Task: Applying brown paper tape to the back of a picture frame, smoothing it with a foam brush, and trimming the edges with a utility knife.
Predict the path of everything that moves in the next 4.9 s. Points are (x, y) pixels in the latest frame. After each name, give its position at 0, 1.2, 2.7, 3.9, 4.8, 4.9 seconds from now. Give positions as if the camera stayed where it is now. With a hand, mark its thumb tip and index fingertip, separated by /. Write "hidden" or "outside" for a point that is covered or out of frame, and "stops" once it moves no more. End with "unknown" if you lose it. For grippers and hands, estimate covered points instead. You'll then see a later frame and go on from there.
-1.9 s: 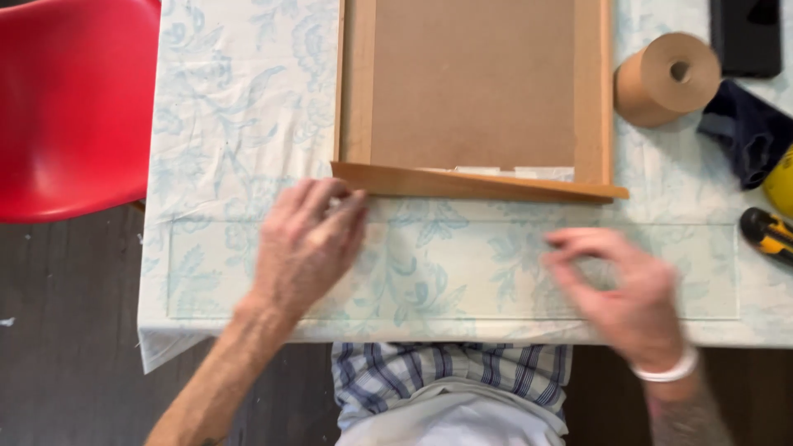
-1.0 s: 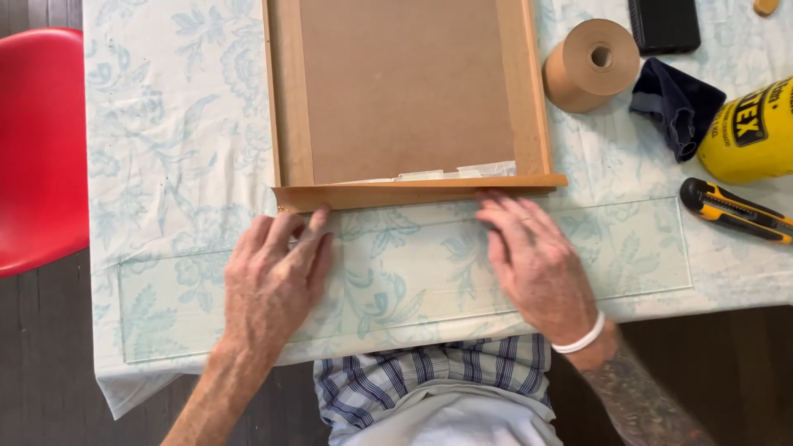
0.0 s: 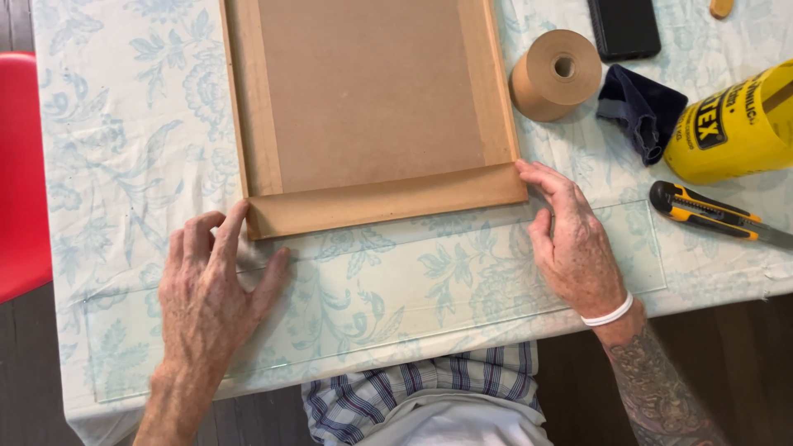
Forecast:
left hand: (283, 254)/(242, 207) (229, 137)/(215, 109) (279, 284)/(248, 228) (206, 145)/(166, 99) (234, 137)/(211, 97) (232, 138)/(213, 99)
right hand: (545, 213)/(520, 173) (505, 76)/(495, 68) (518, 254)/(533, 199) (503, 106)/(494, 90) (537, 113)/(553, 92) (542, 120)/(557, 100)

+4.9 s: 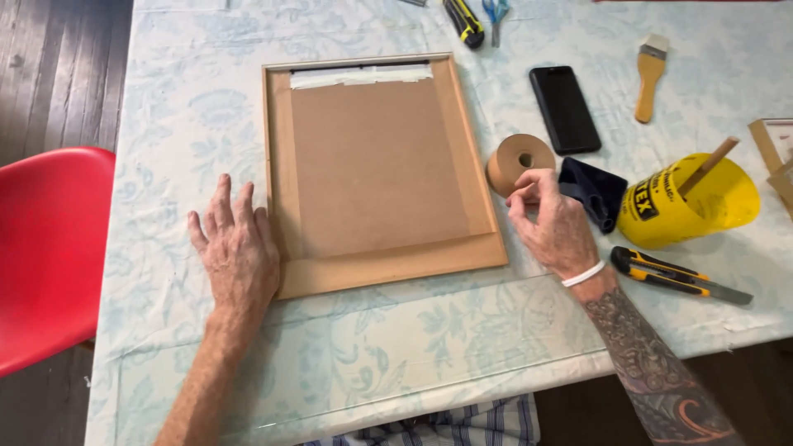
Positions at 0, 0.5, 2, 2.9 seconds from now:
left hand: (260, 214)/(248, 185) (254, 201)/(245, 180) (316, 337)/(265, 286) (289, 355)/(273, 305)
right hand: (511, 199)/(521, 184) (479, 180)/(479, 173) (487, 182)/(485, 173) (290, 364)/(265, 326)

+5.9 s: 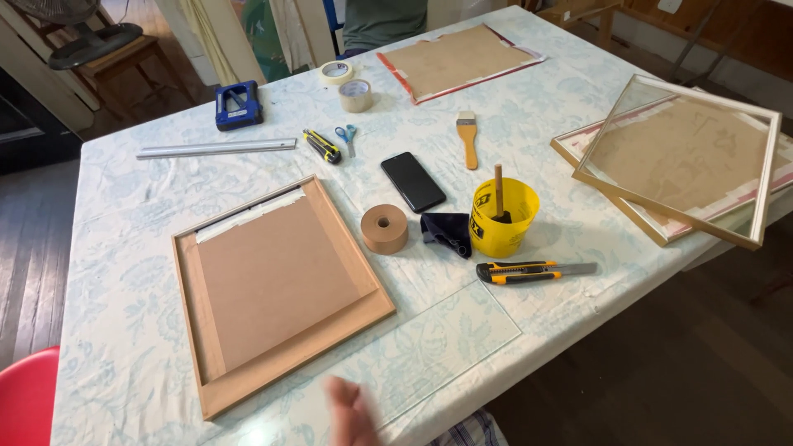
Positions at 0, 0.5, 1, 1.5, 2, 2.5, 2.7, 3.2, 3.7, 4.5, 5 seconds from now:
strip of brown paper tape: (304, 351) (304, 351) (304, 351) (295, 347) (317, 338) stops
wooden picture frame with brown backing: (273, 282) (273, 282) (273, 282) (279, 277) (288, 278) (283, 272) stops
large orange-yellow and black utility knife: (525, 271) (525, 271) (525, 271) (525, 271) (525, 271) (523, 269) (523, 268) (556, 267) (470, 301) outside outside
right hand: (380, 368)/(356, 362) outside/(418, 365) (563, 364)/(499, 335) (365, 295)/(376, 264) (375, 294)/(388, 261) (540, 293)/(520, 264) (541, 286)/(523, 263) (556, 290)/(551, 245) (451, 285)/(449, 280) (227, 444)/(220, 421) outside/(216, 427)

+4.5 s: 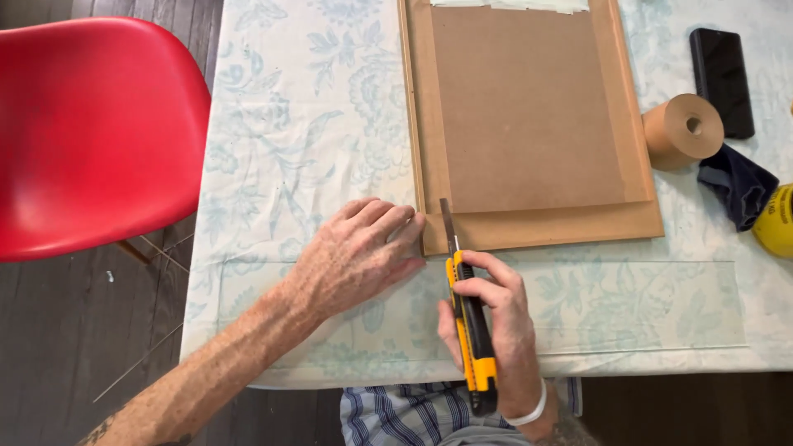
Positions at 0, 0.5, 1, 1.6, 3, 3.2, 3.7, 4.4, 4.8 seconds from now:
large orange-yellow and black utility knife: (468, 320) (445, 310) (445, 310) (443, 320) (749, 316) (543, 382) (465, 366) (450, 376) (447, 376)
left hand: (421, 253)/(417, 221) (421, 239)/(418, 219) (421, 237)/(412, 218) (414, 235)/(413, 217) (423, 258)/(419, 218) (421, 259)/(418, 220) (416, 255)/(413, 223) stops
right hand: (441, 302)/(461, 283) (423, 301)/(438, 279) (421, 302)/(436, 280) (422, 312)/(435, 290) (728, 352)/(719, 302) (520, 368)/(534, 341) (429, 349)/(457, 332) (419, 358)/(445, 341) (411, 360)/(443, 343)

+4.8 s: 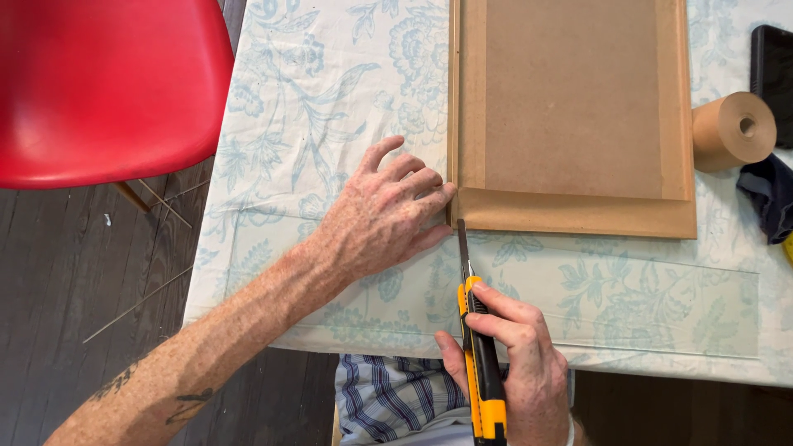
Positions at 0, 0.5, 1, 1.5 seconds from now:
large orange-yellow and black utility knife: (481, 353) (505, 347) (492, 346) (645, 361)
left hand: (450, 226)/(450, 189) (450, 216)/(456, 221) stops
right hand: (437, 334)/(476, 320) (466, 332)/(503, 320) (450, 331)/(488, 316) (614, 353)/(640, 333)

